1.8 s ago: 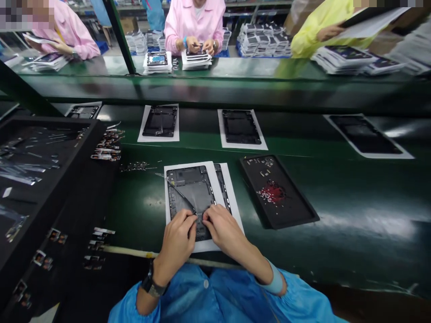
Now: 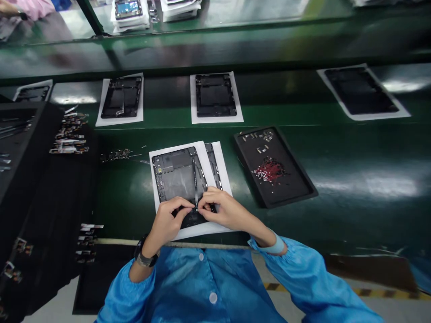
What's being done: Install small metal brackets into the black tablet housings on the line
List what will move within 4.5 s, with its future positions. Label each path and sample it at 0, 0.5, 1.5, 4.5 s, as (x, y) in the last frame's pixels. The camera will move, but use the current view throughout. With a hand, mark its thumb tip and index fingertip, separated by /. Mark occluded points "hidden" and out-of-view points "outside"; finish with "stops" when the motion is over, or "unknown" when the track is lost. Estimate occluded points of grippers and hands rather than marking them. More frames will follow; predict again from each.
black tablet housing on white sheet: (215, 95) (215, 95) (215, 95) (185, 193)
flex cable with small metal bracket: (196, 184) (195, 184) (120, 105) (120, 105)
left hand: (189, 206)/(195, 209) (189, 207)/(195, 210) (169, 186)/(174, 179) outside
right hand: (201, 209)/(202, 215) (198, 209)/(199, 214) (215, 151)/(212, 153) (203, 214)/(203, 204)

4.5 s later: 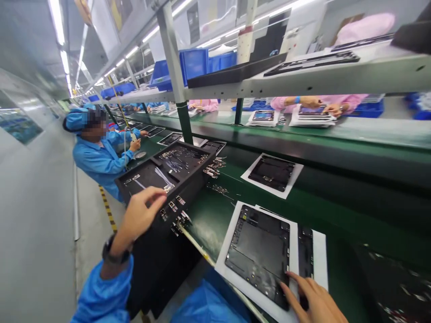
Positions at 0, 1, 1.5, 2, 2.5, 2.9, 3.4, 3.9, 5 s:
black tablet housing on white sheet: (259, 253) (254, 245) stops
flex cable with small metal bracket: (162, 177) (167, 176) (203, 204) (250, 242) (254, 248) (255, 242) (265, 245) (275, 247) (276, 249)
left hand: (167, 200)/(170, 200) (174, 184)/(168, 186) unknown
right hand: (280, 283)/(281, 278) (273, 268)/(264, 266) (272, 274)/(264, 275) (264, 278)/(260, 281) (263, 276)/(260, 282) (266, 277)/(264, 283) (269, 278)/(266, 283) (268, 279)/(266, 284) (270, 280)/(270, 291)

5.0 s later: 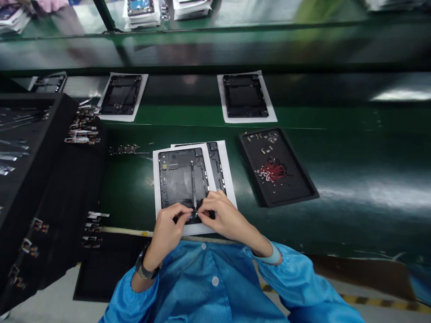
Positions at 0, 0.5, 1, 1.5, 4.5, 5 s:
black tablet housing on white sheet: (244, 95) (244, 95) (244, 95) (244, 95) hidden (213, 189)
left hand: (188, 212)/(194, 215) (190, 215)/(195, 216) (191, 214)/(196, 216) (190, 215)/(196, 216) outside unknown

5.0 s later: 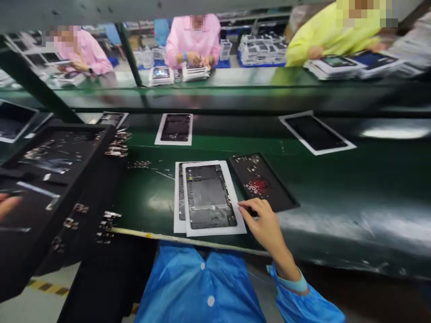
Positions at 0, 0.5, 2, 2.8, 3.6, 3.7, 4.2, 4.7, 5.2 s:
flex cable with small metal bracket: hidden hidden (209, 200) (210, 199) (216, 200) (216, 200) (219, 201) (221, 204) (219, 194)
right hand: (239, 207)/(235, 207) (231, 219)/(230, 215) (225, 212)/(224, 217) (223, 215)/(224, 219) (223, 217)/(224, 221) (223, 216)/(224, 221) (222, 217)/(223, 220) (222, 218)/(222, 221) (236, 190)/(231, 190)

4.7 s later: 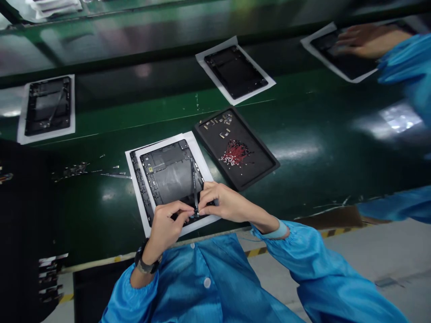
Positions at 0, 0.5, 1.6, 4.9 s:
black tablet housing on white sheet: (171, 178) (171, 178) (178, 179) (25, 112)
black tablet housing on white sheet: (235, 71) (235, 71) (214, 66) (180, 188)
flex cable with small metal bracket: (195, 186) (41, 110) stops
left hand: (189, 209)/(194, 213) (157, 177)/(162, 172) (172, 120)/(173, 124) (146, 255)/(145, 247)
right hand: (196, 212)/(197, 216) (205, 174)/(201, 174) (245, 72)/(242, 73) (198, 210)/(196, 213)

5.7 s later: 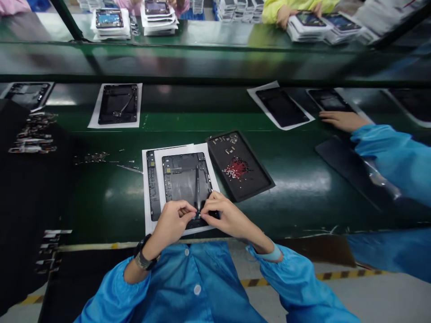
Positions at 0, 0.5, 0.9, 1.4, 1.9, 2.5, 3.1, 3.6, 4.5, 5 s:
black tablet housing on white sheet: (188, 187) (188, 187) (188, 187) (188, 187) (188, 187) (188, 187) (191, 192) (186, 166) (164, 105) (155, 100)
black tablet housing on white sheet: (282, 106) (282, 106) (282, 106) (282, 106) (282, 106) (282, 106) (282, 106) (282, 106) (282, 106) (250, 80)
left hand: (195, 213)/(198, 214) (195, 213)/(198, 215) (195, 212)/(199, 214) (193, 211)/(198, 214) (194, 215)/(199, 216) (182, 195)/(186, 195) (179, 153)/(178, 155) (183, 123)/(182, 128) (178, 75)/(178, 77) (232, 104)/(227, 110)
right hand: (200, 214)/(201, 221) (200, 216)/(201, 222) (201, 215)/(201, 221) (202, 213)/(201, 220) (200, 215)/(200, 220) (216, 194)/(210, 196) (240, 195)/(233, 196) (242, 190)/(234, 191) (283, 130)/(275, 134) (258, 108)/(260, 107)

